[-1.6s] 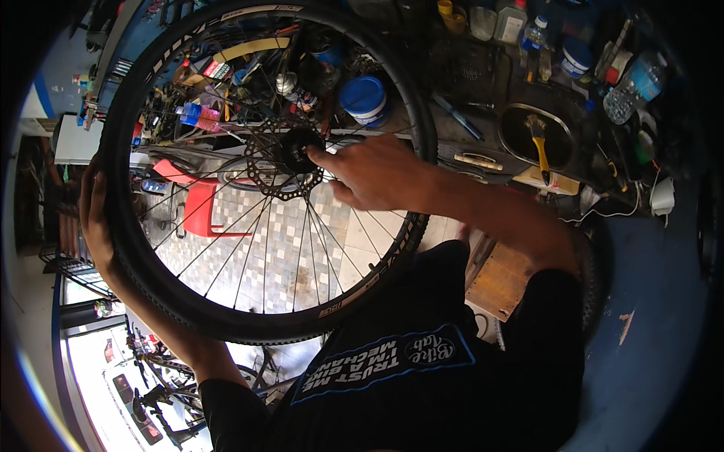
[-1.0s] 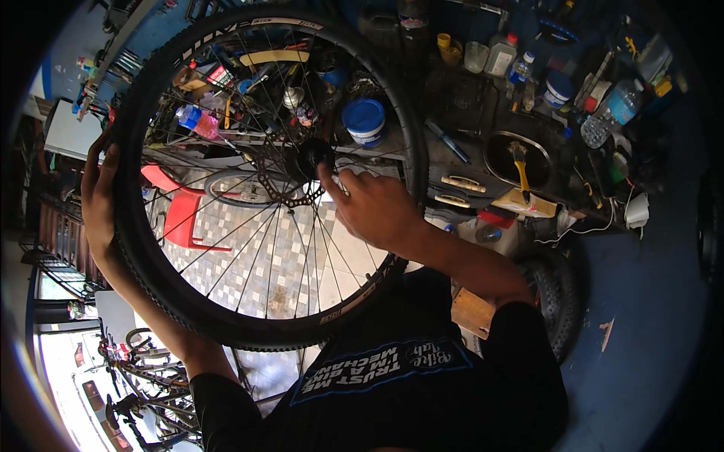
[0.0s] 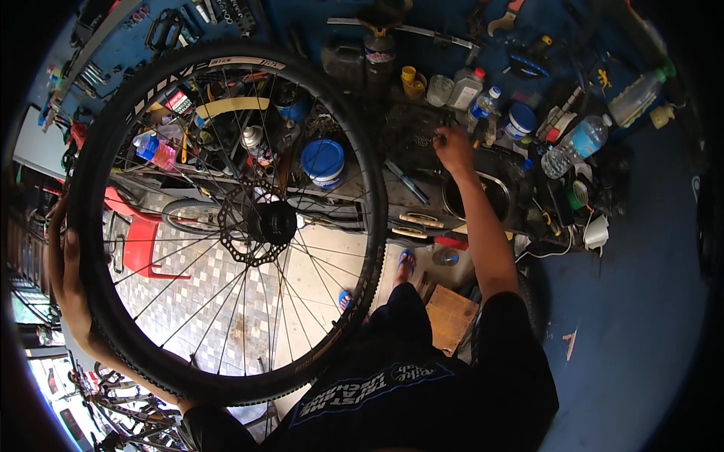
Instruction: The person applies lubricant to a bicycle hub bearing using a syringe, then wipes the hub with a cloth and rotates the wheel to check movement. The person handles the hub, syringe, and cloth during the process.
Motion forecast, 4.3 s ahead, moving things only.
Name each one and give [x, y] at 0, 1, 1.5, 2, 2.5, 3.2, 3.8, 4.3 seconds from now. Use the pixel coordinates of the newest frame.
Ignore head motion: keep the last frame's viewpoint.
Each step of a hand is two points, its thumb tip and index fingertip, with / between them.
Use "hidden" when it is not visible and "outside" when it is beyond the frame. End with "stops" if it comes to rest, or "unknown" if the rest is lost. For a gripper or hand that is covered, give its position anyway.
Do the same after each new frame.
left hand: [65, 227]/[68, 197] [60, 221]/[60, 193] [63, 221]/[65, 194] [63, 214]/[67, 190] [61, 213]/[64, 187] [63, 210]/[65, 186] [63, 220]/[63, 189] [59, 221]/[62, 188]
right hand: [433, 139]/[434, 128] [429, 142]/[429, 137] [427, 131]/[428, 120] [302, 227]/[294, 211] [310, 228]/[291, 217] [320, 234]/[300, 225] [420, 131]/[420, 123] [417, 143]/[422, 138]

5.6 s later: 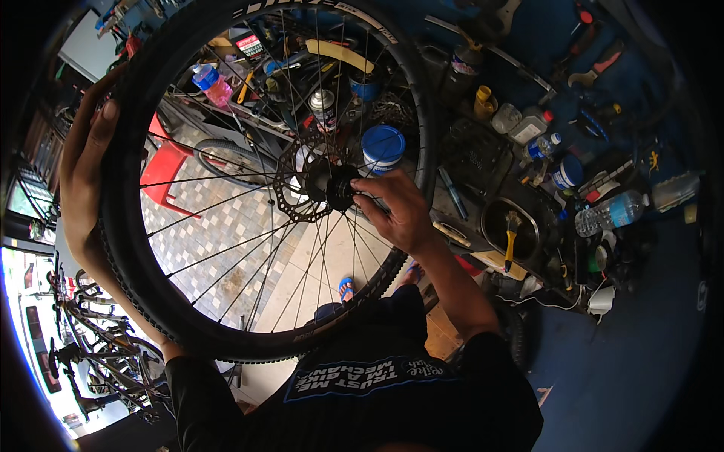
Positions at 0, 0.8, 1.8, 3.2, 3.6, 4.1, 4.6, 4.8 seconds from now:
black bicycle wheel with disc rotor: [299, 179] [298, 182] [302, 180] [313, 175] stops
left hand: [115, 99]/[124, 77] [112, 99]/[119, 77] [111, 94]/[122, 71] [100, 104]/[115, 70] [107, 103]/[120, 76] [103, 104]/[117, 79] [105, 98]/[117, 67] [108, 101]/[121, 73]
right hand: [358, 200]/[357, 186] [357, 203]/[358, 190] [376, 211]/[355, 196] [476, 166]/[481, 163] [476, 173]/[480, 171] [475, 170]/[480, 162] [474, 171]/[479, 169] [474, 171]/[479, 168]

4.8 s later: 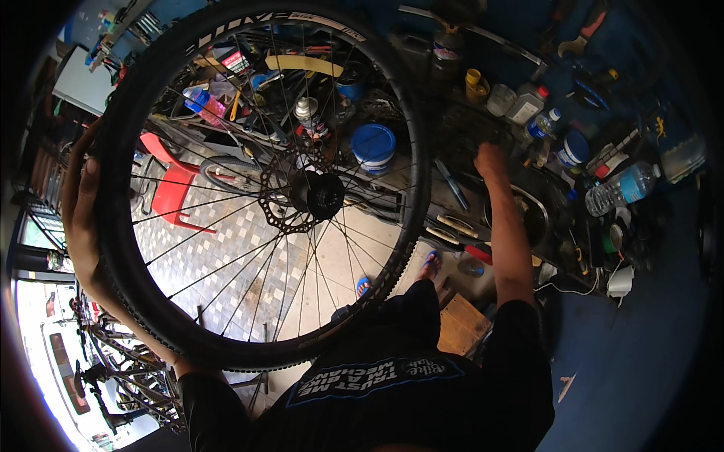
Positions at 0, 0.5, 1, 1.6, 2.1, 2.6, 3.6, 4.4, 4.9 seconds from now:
right hand: [475, 158]/[480, 155] [474, 151]/[479, 146] [345, 197]/[347, 190] [338, 193]/[345, 185] [341, 195]/[348, 181] [338, 195]/[346, 184] [473, 154]/[478, 149] [476, 160]/[480, 155] [442, 158]/[442, 147]

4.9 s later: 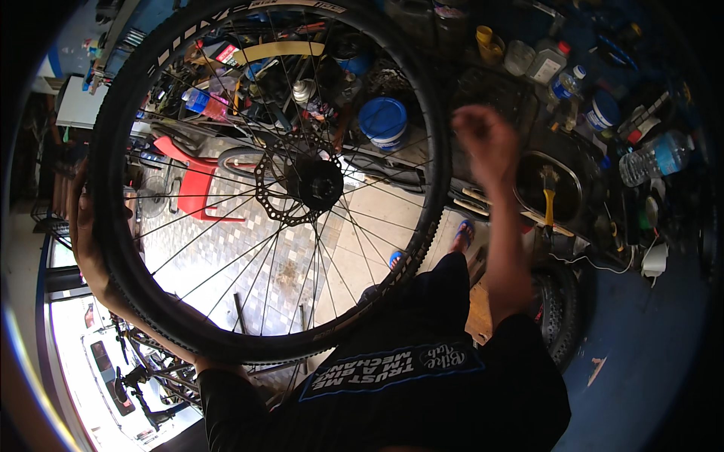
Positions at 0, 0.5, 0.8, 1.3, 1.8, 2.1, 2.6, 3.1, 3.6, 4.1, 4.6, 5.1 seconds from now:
right hand: [458, 127]/[457, 114] [331, 202]/[331, 190] [330, 200]/[328, 190] [333, 196]/[329, 168] [332, 220]/[322, 176] [359, 211]/[355, 168] [346, 222]/[340, 173] [516, 100]/[517, 90] [502, 113]/[503, 109] [501, 113]/[508, 108] [357, 173]/[355, 162] [333, 188]/[330, 178]

